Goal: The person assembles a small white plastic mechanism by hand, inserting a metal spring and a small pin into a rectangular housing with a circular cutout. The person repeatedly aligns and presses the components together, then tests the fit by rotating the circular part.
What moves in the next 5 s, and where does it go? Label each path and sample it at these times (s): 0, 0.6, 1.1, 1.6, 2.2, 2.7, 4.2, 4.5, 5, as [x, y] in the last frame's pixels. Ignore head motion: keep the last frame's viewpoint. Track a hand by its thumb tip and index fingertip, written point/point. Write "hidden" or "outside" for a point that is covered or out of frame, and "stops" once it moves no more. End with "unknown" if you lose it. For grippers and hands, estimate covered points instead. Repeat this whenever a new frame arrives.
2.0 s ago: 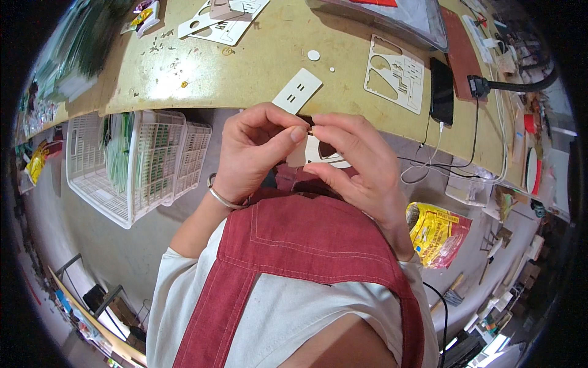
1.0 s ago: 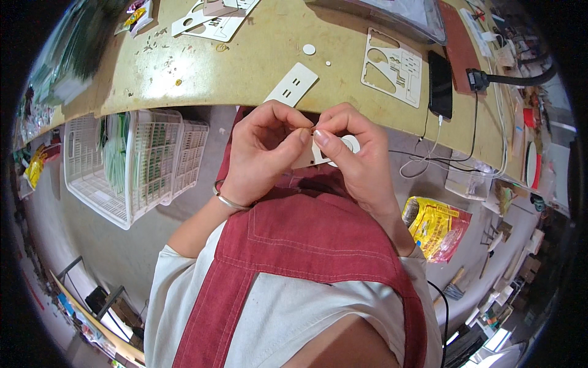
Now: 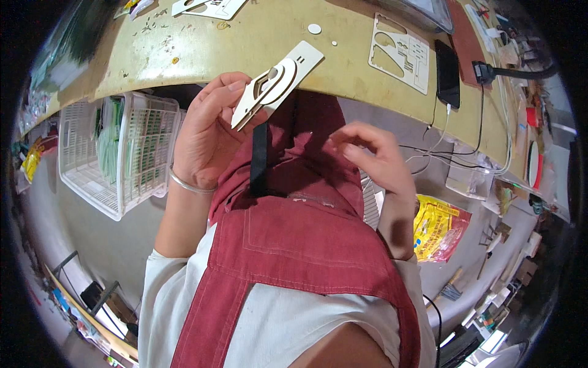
layered wooden cutout bracket with round wheel: [262, 95] [239, 110] [268, 113] [286, 87] [319, 52] [298, 62] [299, 61] [300, 61] [312, 68]
small forked wooden pin: hidden hidden [327, 134] [343, 81] [350, 44] [320, 44] [320, 55] [322, 56] [330, 65]
left hand: [232, 85]/[247, 81] [225, 116]/[241, 112] [246, 116]/[259, 105] [264, 86]/[281, 81] [295, 54]/[302, 47] [281, 35]/[308, 49] [284, 40]/[305, 51] [287, 42]/[307, 52] [301, 42]/[316, 53]
right hand: [343, 146]/[336, 139] [300, 115]/[299, 105] [342, 118]/[323, 121] [356, 88]/[327, 75] [362, 54]/[347, 36] [335, 57]/[324, 41] [334, 66]/[329, 55] [335, 68]/[332, 57] [337, 77]/[339, 64]

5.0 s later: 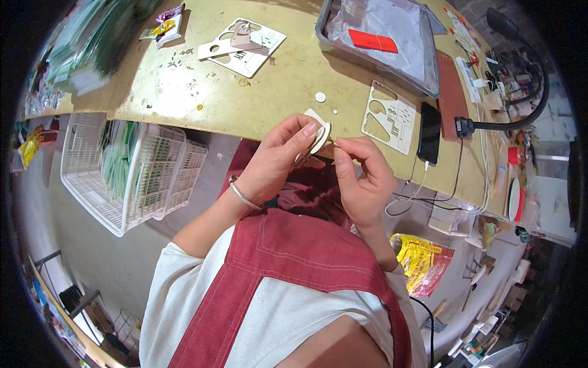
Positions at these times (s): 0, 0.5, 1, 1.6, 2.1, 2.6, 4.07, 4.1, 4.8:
layered wooden cutout bracket with round wheel: [317, 142] [319, 144] [318, 153] [317, 151] [320, 151] [335, 135] [312, 129] [313, 129] [319, 133]
rectangular slotted wooden base plate: [313, 117] [313, 117] [313, 117] [313, 117] [313, 117] [305, 132] [300, 140] stops
left hand: [312, 121]/[321, 127] [311, 124]/[323, 128] [321, 129]/[327, 139] [318, 126]/[331, 131] [319, 127]/[332, 130] [291, 135]/[290, 127] [290, 163]/[282, 134] stops
right hand: [336, 152]/[338, 142] [335, 152]/[334, 143] [334, 146]/[346, 130] [318, 157]/[336, 117] [324, 155]/[337, 116] [340, 140]/[356, 109] [312, 139]/[326, 112] [312, 139]/[325, 113] [315, 143]/[333, 120]

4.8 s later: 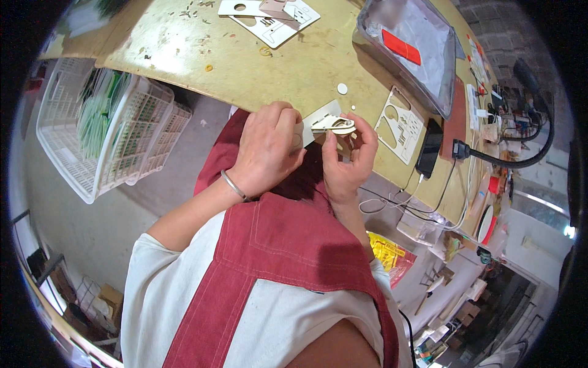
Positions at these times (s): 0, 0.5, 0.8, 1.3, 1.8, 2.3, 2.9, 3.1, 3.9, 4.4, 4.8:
layered wooden cutout bracket with round wheel: [334, 125] [339, 128] [340, 128] [339, 127] [337, 126] [337, 126] [336, 128] [335, 128] [332, 129] [336, 134] [340, 146]
rectangular slotted wooden base plate: [311, 126] [318, 128] [315, 132] [314, 132] [312, 132] [312, 132] [308, 135] [308, 136] [306, 137] [310, 140] [323, 136]
left hand: [297, 149]/[298, 116] [313, 137]/[307, 121] [312, 136]/[306, 124] [310, 137]/[305, 124] [305, 135]/[304, 123] [303, 135]/[304, 122] [305, 138]/[306, 121] [306, 137]/[305, 121] [305, 139]/[305, 124] [319, 149]/[314, 127] [325, 155]/[323, 125]
right hand: [326, 134]/[352, 116] [332, 137]/[360, 120] [332, 138]/[360, 122] [331, 138]/[358, 121] [328, 136]/[355, 120] [326, 136]/[354, 119] [328, 138]/[356, 120] [329, 139]/[355, 121] [324, 139]/[350, 121] [327, 144]/[357, 128] [323, 156]/[359, 150]

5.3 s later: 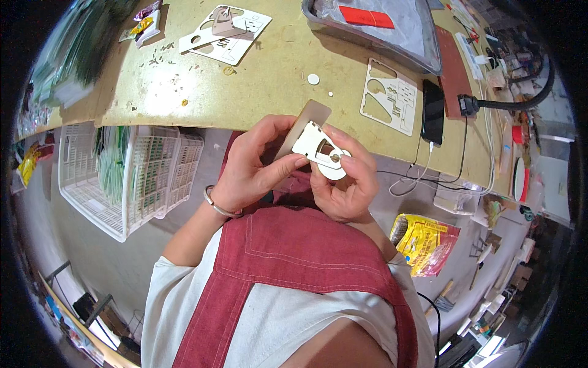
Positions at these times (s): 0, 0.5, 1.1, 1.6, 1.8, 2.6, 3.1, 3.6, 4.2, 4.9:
layered wooden cutout bracket with round wheel: [320, 150] [319, 153] [298, 149] [281, 140] [276, 138] [279, 136] [278, 133] [273, 128] [268, 140] [273, 187]
rectangular slotted wooden base plate: [298, 136] [296, 138] [304, 142] [293, 160] [295, 163] [299, 154] [297, 153] [297, 140] [294, 130] [288, 164]
small forked wooden pin: hidden hidden [317, 161] [282, 145] [271, 140] [274, 151] [271, 149] [261, 142] [259, 152] [268, 201]
left hand: [304, 161]/[296, 124] [301, 164]/[296, 129] [293, 148]/[301, 112] [255, 117]/[290, 119] [237, 108]/[291, 118] [253, 122]/[290, 112] [269, 122]/[292, 108] [251, 123]/[287, 97] [251, 124]/[279, 100] [271, 161]/[280, 152]
right hand: [309, 161]/[339, 157] [307, 165]/[340, 158] [299, 157]/[314, 119] [290, 166]/[310, 105] [290, 164]/[309, 111] [286, 157]/[302, 119] [283, 152]/[308, 110] [305, 143]/[315, 127] [294, 152]/[299, 137] [300, 183]/[301, 170]

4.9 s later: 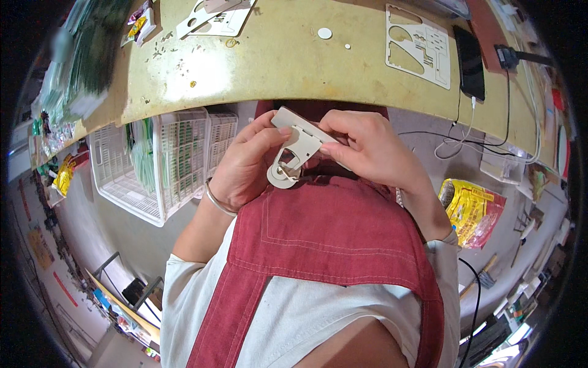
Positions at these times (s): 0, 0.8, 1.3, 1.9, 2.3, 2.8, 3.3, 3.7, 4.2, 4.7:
layered wooden cutout bracket with round wheel: [293, 156] [290, 152] [295, 159] [291, 161] [291, 159] [293, 158] [291, 153] [297, 144] [296, 136] [295, 131]
rectangular slotted wooden base plate: [308, 130] [308, 125] [307, 130] [306, 132] [304, 127] [309, 132] [304, 127] [303, 121] [301, 119] [298, 115]
small forked wooden pin: [289, 173] [290, 166] [297, 173] [295, 175] [294, 172] [294, 172] [295, 164] [305, 148] [307, 142] [307, 138]
left hand: [286, 129]/[297, 117] [280, 122]/[294, 111] [284, 126]/[299, 117] [285, 125]/[295, 120] [281, 123]/[296, 116] [279, 123]/[296, 118] [277, 120]/[292, 115] [273, 122]/[304, 113] [275, 121]/[305, 116] [267, 118]/[302, 112]
right hand: [325, 149]/[325, 135] [326, 152]/[317, 132] [327, 157]/[318, 140] [326, 156]/[315, 142] [326, 152]/[319, 140] [323, 153]/[323, 137] [321, 153]/[318, 136] [322, 147]/[320, 132] [322, 143]/[319, 129] [325, 136]/[316, 122]

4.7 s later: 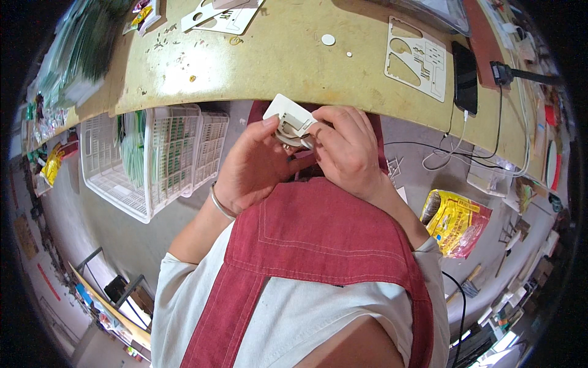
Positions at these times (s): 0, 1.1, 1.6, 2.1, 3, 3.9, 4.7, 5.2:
layered wooden cutout bracket with round wheel: [293, 132] [292, 139] [291, 144] [294, 149] [298, 163] [326, 116] [330, 65] [321, 67]
rectangular slotted wooden base plate: [298, 117] [299, 118] [297, 124] [295, 121] [288, 126] [315, 120] [305, 96] [300, 94]
small forked wooden pin: [304, 140] [302, 141] [302, 152] [307, 158] [316, 175] hidden hidden hidden
left hand: [268, 118]/[301, 114] [271, 114]/[302, 107] [275, 125]/[293, 107] [284, 131]/[288, 108] [276, 133]/[292, 117] [299, 111]/[315, 97] [320, 55]/[324, 45] [300, 44]/[302, 44]
right hand: [321, 140]/[315, 125] [317, 140]/[313, 124] [321, 152]/[319, 123] [300, 173]/[303, 132] [308, 186]/[299, 145] [344, 116]/[326, 106] [349, 56]/[332, 50] [337, 57]/[330, 52]

